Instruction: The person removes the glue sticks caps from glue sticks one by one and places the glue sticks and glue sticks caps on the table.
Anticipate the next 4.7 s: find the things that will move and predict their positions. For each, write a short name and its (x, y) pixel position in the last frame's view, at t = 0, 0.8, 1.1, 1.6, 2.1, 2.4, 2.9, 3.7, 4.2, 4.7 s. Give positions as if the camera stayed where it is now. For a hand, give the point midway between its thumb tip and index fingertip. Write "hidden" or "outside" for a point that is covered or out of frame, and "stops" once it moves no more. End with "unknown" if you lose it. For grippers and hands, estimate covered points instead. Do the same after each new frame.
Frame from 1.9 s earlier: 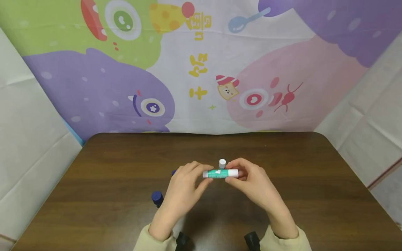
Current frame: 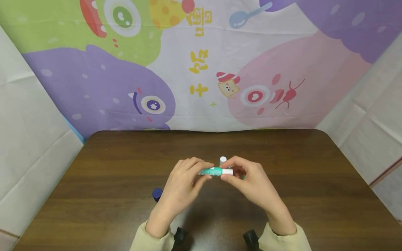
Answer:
green and white glue stick: (212, 172) (213, 170) (213, 171) (213, 171) (205, 166) (204, 163) (198, 158) (198, 160) (203, 164) (208, 169)
white glue stick cap: (227, 172) (229, 170) (228, 170) (228, 170) (237, 165) (238, 165) (237, 164) (230, 167) (224, 169) (223, 173)
left hand: (211, 169) (211, 169) (211, 170) (211, 170) (202, 165) (202, 163) (197, 159) (199, 159) (203, 162) (208, 169)
right hand: (218, 171) (219, 170) (219, 170) (219, 169) (227, 165) (228, 164) (227, 162) (221, 166) (218, 166) (217, 169)

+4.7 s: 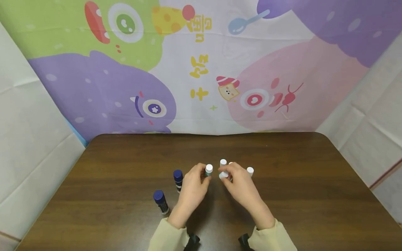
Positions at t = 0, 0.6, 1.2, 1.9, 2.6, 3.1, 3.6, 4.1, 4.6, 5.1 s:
green and white glue stick: (209, 172) (206, 176) (205, 176) (205, 176) (204, 176) (205, 177) (205, 180) stops
white glue stick cap: (224, 175) (218, 178) (216, 180) (215, 182) stops
left hand: (208, 171) (205, 174) (204, 176) (204, 176) (204, 176) (205, 173) (206, 167) (210, 164) (214, 164) (215, 161)
right hand: (217, 172) (215, 175) (212, 176) (211, 178) (210, 179) (211, 177) (214, 167) (218, 161) (220, 161) (220, 157)

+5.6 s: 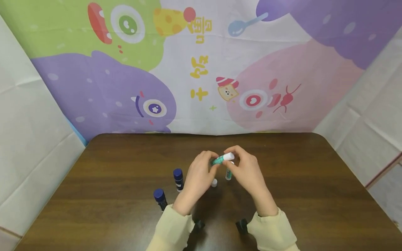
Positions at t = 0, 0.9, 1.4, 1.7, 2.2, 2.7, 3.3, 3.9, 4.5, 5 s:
green and white glue stick: (218, 161) (211, 161) (210, 163) (210, 164) (210, 164) stops
white glue stick cap: (229, 157) (226, 161) (224, 162) (224, 163) (224, 164) (225, 163) (226, 163) (225, 163) (223, 163) (221, 165)
left hand: (216, 159) (211, 160) (212, 162) (213, 163) (213, 164) (211, 163) (210, 163) (210, 164) (209, 165) (208, 166)
right hand: (221, 156) (217, 160) (215, 162) (215, 163) (215, 163) (215, 163) (217, 163) (216, 162) (214, 162) (212, 164)

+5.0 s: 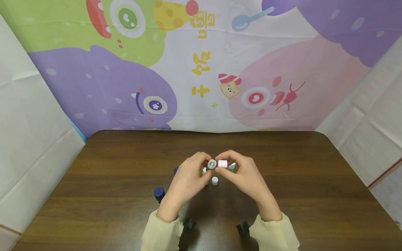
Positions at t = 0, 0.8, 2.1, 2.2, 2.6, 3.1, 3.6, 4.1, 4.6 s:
green and white glue stick: (210, 166) (206, 170) (204, 185) (204, 185) (205, 187) (206, 185) (206, 185) stops
white glue stick cap: (222, 164) (221, 171) (215, 189) stops
left hand: (209, 165) (204, 169) (200, 179) stops
right hand: (213, 163) (213, 171) (212, 187) (212, 187) (213, 189) (213, 189) (213, 189) (213, 187) (213, 185)

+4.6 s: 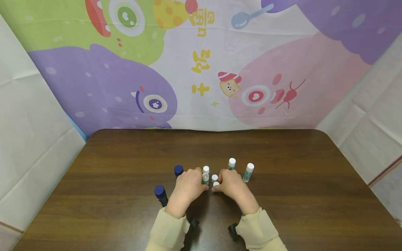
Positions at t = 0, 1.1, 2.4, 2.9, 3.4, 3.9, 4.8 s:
green and white glue stick: (231, 168) hidden (226, 173) (222, 170) (216, 167) (213, 165) (210, 170)
white glue stick cap: (232, 162) hidden (229, 164) (228, 161) (226, 160) (225, 160) (226, 167)
left hand: (202, 180) (212, 165) (216, 167) (216, 164) (216, 163) (214, 162) (211, 169)
right hand: (213, 183) (220, 160) (226, 161) (223, 159) (220, 158) (218, 157) (217, 166)

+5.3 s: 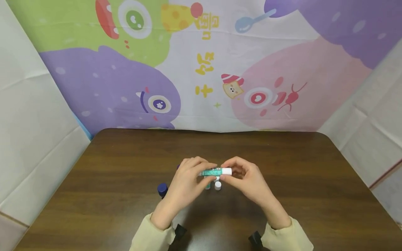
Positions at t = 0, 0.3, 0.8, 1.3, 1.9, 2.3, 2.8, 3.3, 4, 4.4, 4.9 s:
green and white glue stick: (212, 172) (212, 175) (210, 175) (208, 176) (207, 176) (205, 176) (206, 184) (207, 186) stops
white glue stick cap: (227, 171) (227, 174) (225, 173) (225, 173) (226, 168) (223, 178) (222, 188) (220, 191) stops
left hand: (214, 171) (214, 174) (213, 175) (210, 176) (205, 175) (203, 176) (203, 182) (204, 184) (205, 191) (203, 194) (202, 187)
right hand: (218, 171) (218, 173) (216, 173) (216, 172) (217, 167) (218, 176) (219, 186) (218, 185) (218, 186) (218, 186) (227, 173)

